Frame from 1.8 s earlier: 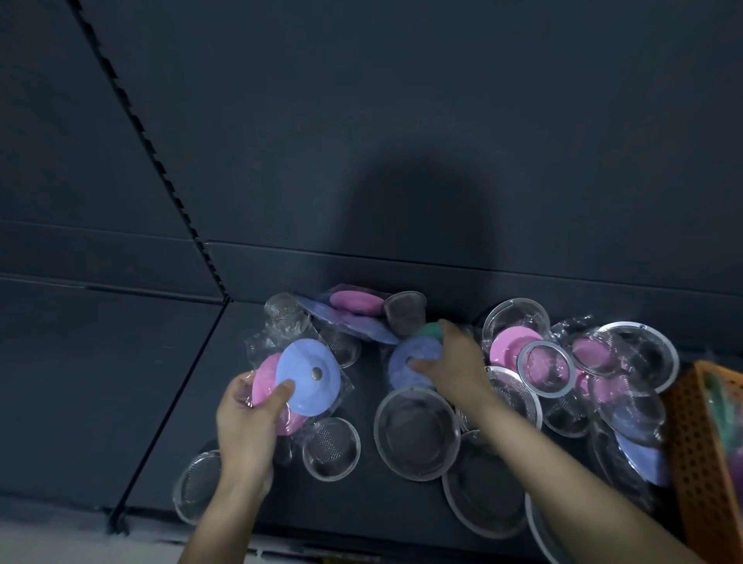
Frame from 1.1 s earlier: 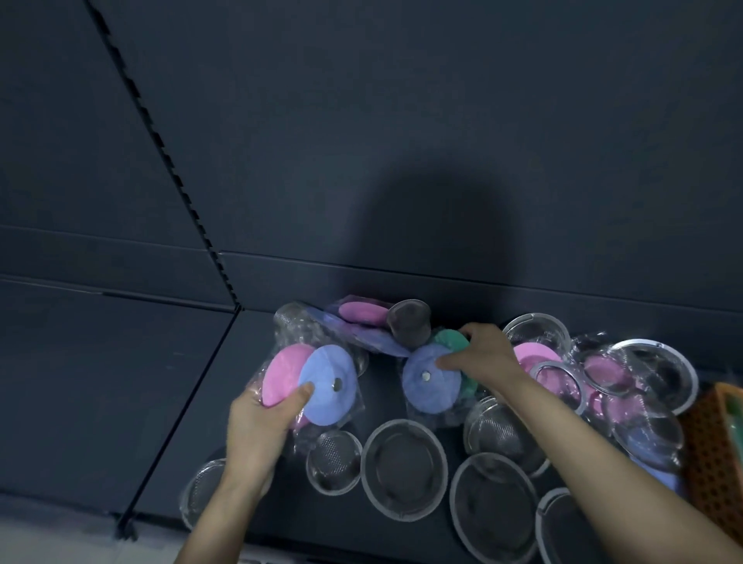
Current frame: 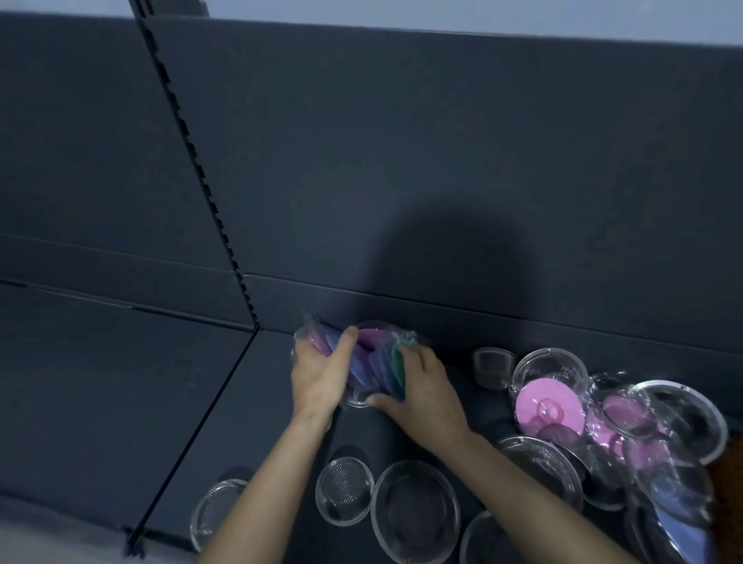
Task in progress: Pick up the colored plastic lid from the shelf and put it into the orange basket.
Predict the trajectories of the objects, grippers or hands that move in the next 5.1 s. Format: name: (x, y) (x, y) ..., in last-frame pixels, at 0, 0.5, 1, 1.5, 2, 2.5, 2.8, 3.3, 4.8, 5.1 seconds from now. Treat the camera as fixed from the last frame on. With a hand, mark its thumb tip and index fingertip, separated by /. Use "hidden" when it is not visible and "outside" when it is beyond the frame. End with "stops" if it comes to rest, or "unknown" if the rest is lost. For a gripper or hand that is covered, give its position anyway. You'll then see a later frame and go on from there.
small pink lid in wrapper: (318, 342) (307, 345) (322, 349) (409, 359) (672, 410) outside outside hidden outside outside
small blue lid in wrapper: (334, 342) (338, 365) (347, 353) (438, 373) (727, 443) outside outside outside outside outside
small blue lid in wrapper: (384, 367) (395, 368) (426, 351) (526, 383) outside outside outside outside hidden hidden
green lid in wrapper: (398, 365) (405, 365) (448, 350) (562, 395) outside outside hidden hidden hidden hidden
blue lid in wrapper: (352, 358) (354, 353) (365, 352) (464, 353) outside outside outside outside hidden hidden
large blue lid in wrapper: (367, 369) (383, 371) (396, 369) (479, 384) outside outside outside outside hidden hidden
pink lid in wrapper: (374, 337) (374, 337) (374, 337) (374, 337) (374, 337) (374, 337) (374, 337) (374, 337) (384, 347) (393, 324)
round metal sink strainer: (537, 474) (537, 474) (537, 474) (537, 474) (537, 474) (537, 474) (537, 474) (537, 474) (537, 474) (468, 464)
left hand: (352, 329)/(331, 341) (343, 364)/(339, 357) (353, 367)/(336, 345) (447, 392)/(435, 349) (732, 477)/(722, 408) outside outside outside (383, 354)/(382, 355) (382, 323)/(380, 329)
right hand: (367, 401)/(398, 346) (396, 387)/(404, 339) (428, 355)/(424, 337) (529, 386)/(525, 376) outside outside outside outside (498, 500)/(528, 422) (441, 480)/(461, 406)

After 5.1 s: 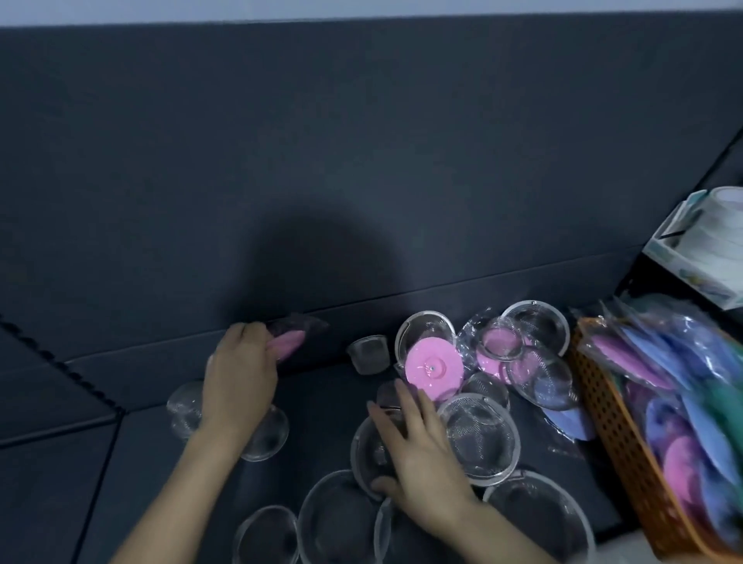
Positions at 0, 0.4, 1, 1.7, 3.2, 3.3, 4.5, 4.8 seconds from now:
pink lid in wrapper: (284, 343) (294, 364) (336, 358) (346, 356) hidden (301, 376) (435, 369) (541, 387)
large pink lid in wrapper: (433, 367) (438, 361) (421, 371) (390, 363) hidden (349, 373) (494, 382) (612, 403)
large blue lid in wrapper: (569, 419) (569, 419) (569, 419) hidden (471, 365) (470, 366) (636, 381) outside
large pink lid in wrapper: (505, 352) (505, 352) (505, 352) (500, 344) (492, 356) (491, 356) (681, 371) outside
round metal sink strainer: (389, 454) (342, 451) (342, 451) (342, 451) hidden hidden hidden hidden
left hand: (262, 351)/(261, 359) (277, 357)/(274, 366) (343, 341)/(338, 345) (389, 354)/(376, 346) unknown
right hand: (374, 478)/(369, 399) (386, 389)/(397, 357) (450, 353)/(455, 355) (482, 352)/(505, 322) (492, 346)/(489, 362) (495, 347)/(485, 350) (686, 389)/(688, 395) outside

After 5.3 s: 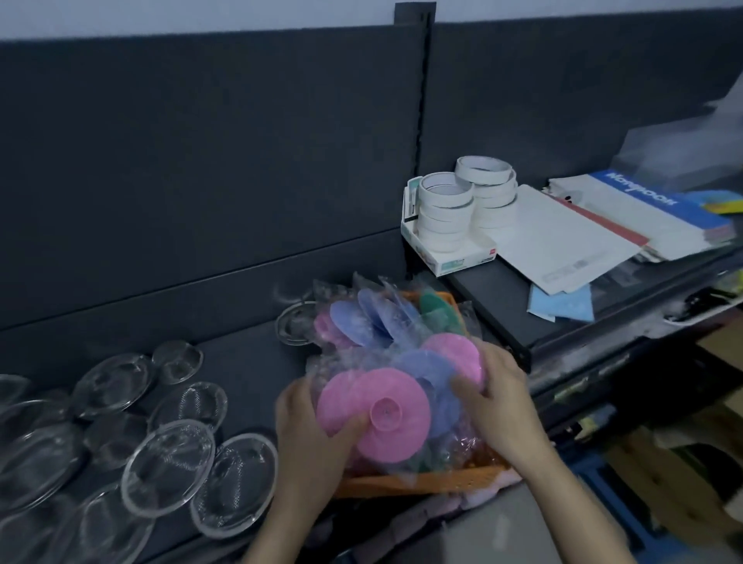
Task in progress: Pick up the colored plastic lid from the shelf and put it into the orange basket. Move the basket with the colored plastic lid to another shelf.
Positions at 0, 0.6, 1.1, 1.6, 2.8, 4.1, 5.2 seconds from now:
orange plastic basket: (412, 401) (412, 401) (409, 394) (400, 389) outside hidden hidden
small pink lid in wrapper: (330, 330) (330, 330) (330, 330) (309, 323) outside hidden hidden
small blue lid in wrapper: (353, 322) (353, 322) (353, 322) (336, 315) outside hidden hidden
small blue lid in wrapper: (403, 312) (403, 312) (403, 312) (388, 293) outside hidden hidden
green lid in wrapper: (437, 309) (437, 309) (437, 309) (424, 298) outside hidden hidden
blue lid in wrapper: (374, 310) (374, 310) (374, 310) (357, 298) outside hidden hidden
large blue lid in wrapper: (395, 323) (395, 323) (395, 323) (379, 308) outside hidden hidden
pink lid in wrapper: (344, 404) (347, 419) (350, 426) (336, 432) outside hidden hidden
large pink lid in wrapper: (388, 414) (388, 420) (389, 425) (381, 429) outside hidden hidden
large blue lid in wrapper: (427, 388) (433, 402) (435, 402) (430, 398) outside hidden hidden
large pink lid in wrapper: (454, 361) (452, 368) (450, 366) (445, 357) outside hidden hidden
left hand: (364, 417)/(322, 376) (364, 380)/(301, 342) (369, 376)/(365, 363) (358, 377)/(344, 370) outside unknown
right hand: (456, 378)/(456, 342) (456, 372)/(475, 341) (446, 368)/(446, 359) (437, 367)/(438, 348) outside unknown

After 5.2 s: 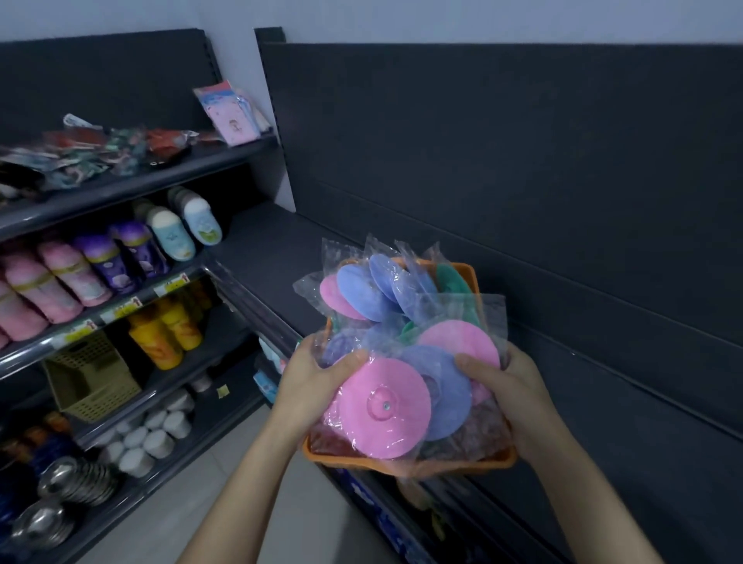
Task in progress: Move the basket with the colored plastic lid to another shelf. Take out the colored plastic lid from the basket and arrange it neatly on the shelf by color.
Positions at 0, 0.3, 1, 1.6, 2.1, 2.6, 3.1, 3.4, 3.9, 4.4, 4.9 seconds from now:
orange plastic basket: (409, 372) (384, 335) (348, 295) (387, 309) (400, 317) (397, 315) stops
small pink lid in wrapper: (337, 295) (334, 274) (341, 236) (381, 250) (389, 258) (388, 257) (401, 265) stops
small blue lid in wrapper: (363, 292) (347, 259) (317, 216) (361, 230) (375, 237) (369, 236) (370, 233) (370, 233) (370, 233) (409, 245) (390, 202)
small blue lid in wrapper: (418, 277) (399, 256) (375, 232) (415, 252) (428, 258) (424, 256) hidden hidden hidden hidden (454, 214)
green lid in wrapper: (454, 287) (436, 273) (421, 262) (458, 283) (472, 288) (468, 285) stops
blue lid in wrapper: (385, 277) (363, 247) (316, 203) (360, 218) (377, 224) (368, 222) (366, 216) (366, 216) (383, 205) (399, 195) (414, 185)
large blue lid in wrapper: (409, 294) (385, 267) (353, 235) (395, 251) (409, 257) (403, 254) (408, 247) (408, 247) (408, 247) (423, 254) (410, 195)
pink lid in wrapper: (339, 405) (322, 355) (291, 290) (331, 298) (345, 305) (343, 301) (349, 296) stops
large pink lid in wrapper: (384, 406) (357, 357) (310, 296) (352, 307) (364, 314) stops
large blue lid in wrapper: (439, 391) (407, 354) (357, 313) (395, 325) (409, 332) (405, 332) (416, 314) (402, 309) (402, 309) (401, 311) (411, 271)
large pink lid in wrapper: (461, 350) (432, 323) (390, 296) (426, 313) (441, 317) (437, 312) (452, 308) (438, 315) stops
left hand: (373, 351)/(354, 338) (351, 311)/(342, 305) (317, 263)/(325, 264) (359, 276)/(367, 277) (375, 284)/(375, 286) (365, 285)/(370, 270) (368, 254)/(393, 226) (397, 264)/(440, 238) (422, 246)/(451, 231) (428, 253)/(442, 256) (420, 211)/(410, 210)
right hand: (452, 363)/(459, 340) (419, 326)/(430, 311) (356, 284)/(383, 286) (398, 300)/(424, 309) (415, 306)/(443, 299) (408, 307)/(424, 299) (425, 297)/(469, 277) (409, 296)/(437, 244) (415, 299)/(472, 273) (425, 305)/(431, 311) (446, 267)/(435, 265)

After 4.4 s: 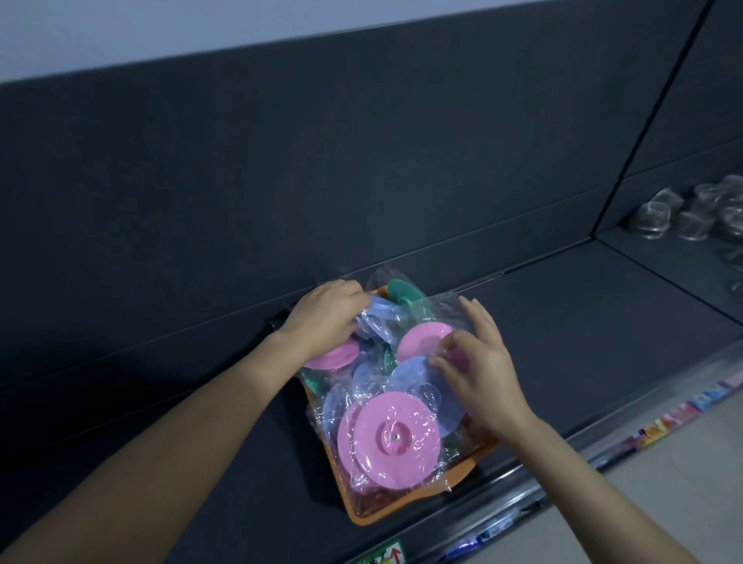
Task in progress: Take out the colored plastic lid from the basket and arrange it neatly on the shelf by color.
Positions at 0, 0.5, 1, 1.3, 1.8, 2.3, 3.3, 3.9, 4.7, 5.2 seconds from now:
small blue lid in wrapper: (369, 322) (316, 299) (198, 344) (107, 430) (152, 447) (131, 453) (100, 453) (95, 464) (55, 473) (16, 483)
small blue lid in wrapper: hidden (359, 255) (256, 263) (170, 354) (183, 465) (165, 478) (153, 472) (136, 488) (76, 525) (35, 520)
blue lid in wrapper: (330, 280) (324, 256) (201, 276) (112, 365) (117, 442) (122, 506) (122, 506) (122, 506) (115, 534) (116, 514)
large blue lid in wrapper: (384, 317) (338, 270) (223, 302) (135, 389) (117, 484) outside stops
large blue lid in wrapper: (425, 390) (419, 342) (330, 322) (249, 387) (261, 424) (270, 451) (278, 445) stops
left hand: (349, 315)/(362, 305) (317, 281)/(305, 290) (207, 312)/(195, 323) (115, 401)/(100, 413) (122, 499)/(139, 476) (131, 511)/(123, 459) (82, 447)/(74, 468) (79, 470)/(78, 457) (43, 486)/(24, 459) outside/(82, 517)
right hand: (431, 359)/(444, 357) (439, 306)/(447, 312) (360, 280)/(370, 298) (271, 339)/(273, 351) (228, 451)/(211, 439) (217, 504)/(241, 488) (201, 482)/(190, 452) (186, 478)/(207, 479) (140, 535)/(142, 506) (119, 542)/(148, 510)

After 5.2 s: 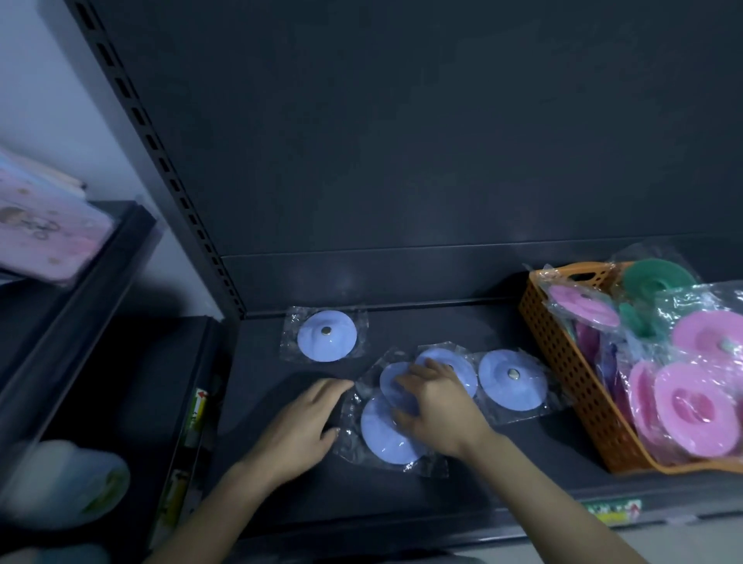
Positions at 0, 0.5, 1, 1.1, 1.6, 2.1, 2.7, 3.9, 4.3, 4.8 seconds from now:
small blue lid in wrapper: (326, 336) (326, 336) (326, 336) (326, 336) (326, 336) (326, 336) (326, 336) (306, 322) stops
small blue lid in wrapper: (447, 371) (447, 371) (447, 371) (447, 371) (447, 371) (428, 355) (427, 355) (421, 362) (437, 364) (449, 366)
blue lid in wrapper: (402, 385) (426, 344) (367, 389) (366, 388) (340, 357) (321, 346) (325, 350) (300, 360) (300, 352) (300, 352)
large blue lid in wrapper: (394, 430) (394, 430) (385, 434) (380, 429) (342, 407) (320, 385) (327, 394) (304, 399) (300, 395) (300, 395)
large blue lid in wrapper: (512, 379) (512, 379) (512, 379) (512, 379) (512, 379) (512, 379) (512, 379) (512, 379) (494, 366) (483, 388)
left hand: (339, 426)/(355, 378) (359, 406)/(348, 391) (346, 364)/(341, 387) (346, 363)/(351, 383) (321, 391)/(314, 367) (313, 354)/(300, 341) (306, 364)/(287, 337) (345, 370)/(337, 326) (424, 383)/(405, 360) (414, 375)/(401, 376)
right hand: (392, 409)/(402, 392) (451, 336)/(438, 340) (391, 392)/(377, 391) (384, 385)/(377, 380) (376, 351)/(394, 369) (410, 374)/(418, 349) (412, 379)/(416, 346) (423, 371)/(420, 346) (494, 383)/(496, 359) (475, 398)/(484, 364)

